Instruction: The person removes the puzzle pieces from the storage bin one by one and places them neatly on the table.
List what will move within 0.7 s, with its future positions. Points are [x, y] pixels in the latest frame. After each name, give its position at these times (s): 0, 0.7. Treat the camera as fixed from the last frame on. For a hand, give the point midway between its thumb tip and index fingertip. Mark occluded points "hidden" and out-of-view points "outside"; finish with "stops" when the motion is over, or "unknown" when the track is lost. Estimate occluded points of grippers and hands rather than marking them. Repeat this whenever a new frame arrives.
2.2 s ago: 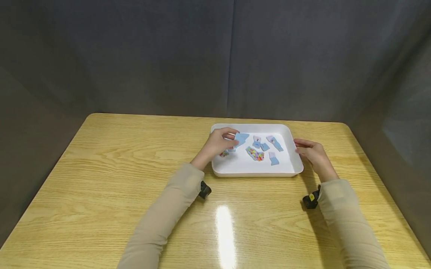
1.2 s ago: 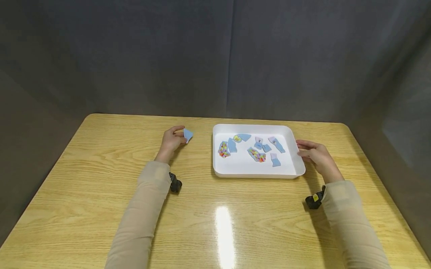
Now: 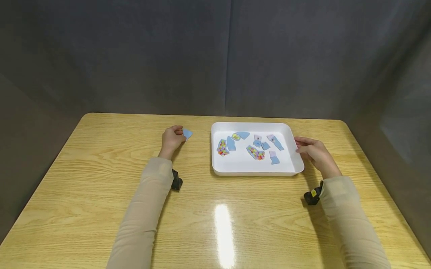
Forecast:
left hand: [186, 132] [206, 125]

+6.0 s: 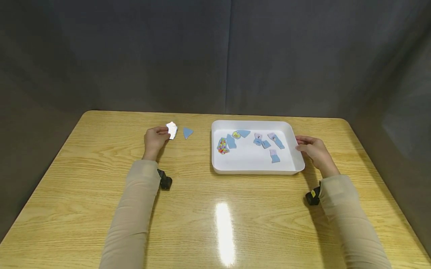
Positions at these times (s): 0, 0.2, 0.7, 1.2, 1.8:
left hand: [173, 132] [172, 131] [172, 132] [175, 128] [213, 121]

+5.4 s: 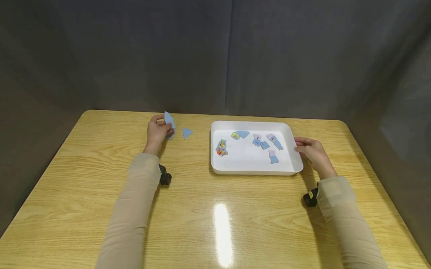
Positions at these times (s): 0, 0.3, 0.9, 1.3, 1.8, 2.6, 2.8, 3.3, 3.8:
elongated blue puzzle piece: [169, 120] [161, 124] [153, 128] stops
left hand: [173, 120] [164, 125] [156, 129] [156, 129] [156, 130] [155, 128] [159, 126] [177, 117] [207, 118]

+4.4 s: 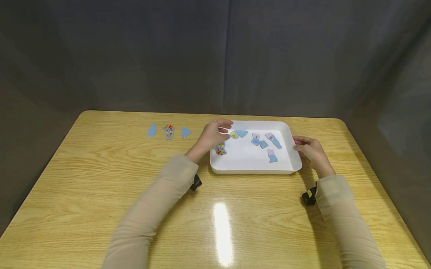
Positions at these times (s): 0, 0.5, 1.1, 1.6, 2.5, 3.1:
colorful balloon puzzle piece: [220, 149] [220, 149] [220, 149] [224, 156] [231, 157] [232, 159]
left hand: [231, 130] [232, 132] [229, 135] [230, 142] [234, 151] [232, 157]

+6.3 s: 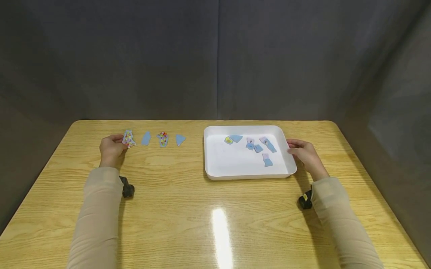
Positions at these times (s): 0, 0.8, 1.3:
left hand: [132, 141] [128, 138] [161, 127]

